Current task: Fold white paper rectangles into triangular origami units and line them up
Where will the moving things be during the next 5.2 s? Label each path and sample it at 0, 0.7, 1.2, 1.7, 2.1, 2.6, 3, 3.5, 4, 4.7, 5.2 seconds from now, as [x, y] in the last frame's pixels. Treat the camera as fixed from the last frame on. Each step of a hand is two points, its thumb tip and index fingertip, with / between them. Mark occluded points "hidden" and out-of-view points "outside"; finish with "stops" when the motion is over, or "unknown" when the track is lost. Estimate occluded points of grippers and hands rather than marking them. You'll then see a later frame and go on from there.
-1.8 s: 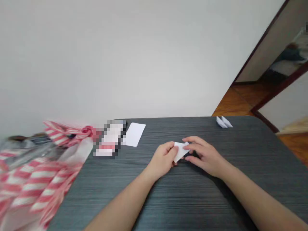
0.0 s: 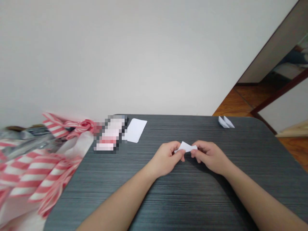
folded white paper triangle: [186, 148] [186, 148] [185, 147] [178, 136] [180, 137] [182, 136] stops
left hand: [185, 151]/[184, 160] [184, 152]/[183, 159] [185, 151]/[183, 159] [176, 139]/[175, 143] [183, 140]/[180, 146] [183, 139]/[180, 145] [182, 138]/[179, 145] [178, 136]/[177, 143] [179, 135]/[178, 142] [178, 135]/[178, 144] [178, 136]/[178, 145]
right hand: [191, 151]/[192, 156] [189, 153]/[191, 159] [188, 151]/[191, 158] [180, 140]/[184, 146] [183, 141]/[186, 147] [186, 140]/[189, 147] [185, 139]/[189, 146] [187, 137]/[189, 145] [188, 136]/[189, 144] stops

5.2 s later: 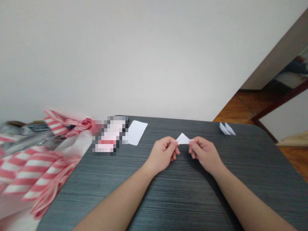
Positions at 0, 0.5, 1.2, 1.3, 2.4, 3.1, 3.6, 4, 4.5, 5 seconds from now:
folded white paper triangle: [183, 139] [179, 144] [180, 145] [180, 145] [183, 148] [182, 144] [182, 146] [183, 148] [182, 150] [182, 147]
left hand: [178, 142]/[178, 151] [182, 146]/[180, 154] [181, 146]/[180, 147] [181, 146]/[181, 146] [183, 151]/[186, 152] [181, 146]/[184, 148] [183, 148]/[186, 151] [184, 150]/[188, 152] [185, 154]/[191, 153] [182, 149]/[187, 150]
right hand: [189, 141]/[191, 151] [188, 146]/[186, 148] [189, 145]/[189, 152] [189, 145]/[189, 153] [190, 143]/[190, 151] [190, 146]/[189, 146] [189, 145]/[191, 145] [188, 145]/[187, 140] [186, 148]/[187, 142] [189, 146]/[191, 146]

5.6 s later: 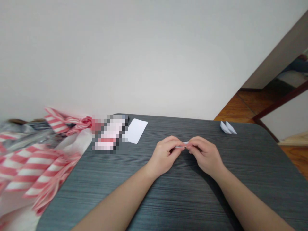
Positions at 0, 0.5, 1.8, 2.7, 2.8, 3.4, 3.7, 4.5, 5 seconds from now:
left hand: [183, 148]/[186, 149] [183, 147]/[186, 149] [182, 147]/[182, 144] [182, 148]/[182, 143] [182, 147]/[180, 142] [181, 145]/[179, 149] [180, 146]/[179, 143] [184, 147]/[183, 154] [184, 147]/[183, 150]
right hand: [189, 146]/[187, 149] [189, 145]/[188, 150] [190, 145]/[188, 147] [191, 145]/[189, 148] [191, 144]/[189, 148] [190, 145]/[188, 148] [189, 146]/[188, 140] [186, 148]/[185, 142] [187, 147]/[184, 148]

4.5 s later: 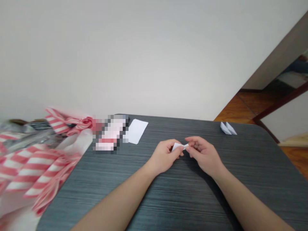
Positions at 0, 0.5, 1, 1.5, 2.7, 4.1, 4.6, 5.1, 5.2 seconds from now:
folded white paper triangle: [180, 147] [179, 147] [178, 146] [176, 156] [178, 150] [183, 142] [185, 137] [179, 139] [179, 138]
left hand: [184, 148]/[184, 154] [184, 147]/[184, 150] [183, 147]/[181, 151] [184, 146]/[182, 155] [183, 149]/[182, 156] [182, 142]/[181, 146] [180, 140]/[174, 138] [184, 145]/[184, 149] [183, 144]/[183, 147]
right hand: [186, 148]/[185, 142] [187, 147]/[184, 148] [190, 148]/[182, 150] [190, 151]/[181, 153] [186, 151]/[187, 158] [191, 145]/[192, 153] [193, 143]/[193, 148] [184, 153]/[180, 151] [184, 153]/[180, 152]

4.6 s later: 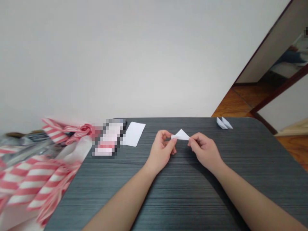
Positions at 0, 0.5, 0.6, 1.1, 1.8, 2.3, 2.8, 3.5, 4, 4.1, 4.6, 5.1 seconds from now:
folded white paper triangle: [181, 135] [176, 137] [176, 136] [180, 139] stops
left hand: [176, 138]/[171, 137] [181, 143]/[182, 147] [180, 142]/[181, 145] [179, 143]/[181, 149] [179, 144]/[179, 141] [180, 144]/[181, 144] [180, 143]/[183, 144] stops
right hand: [190, 140]/[190, 145] [182, 150]/[178, 149] [182, 151]/[178, 150] [187, 140]/[186, 136] [187, 142]/[188, 137] [188, 141]/[187, 141] [187, 142]/[185, 142] [187, 141]/[186, 137] [186, 143]/[184, 142] [186, 143]/[184, 142] [187, 141]/[184, 143] [187, 141]/[186, 143]

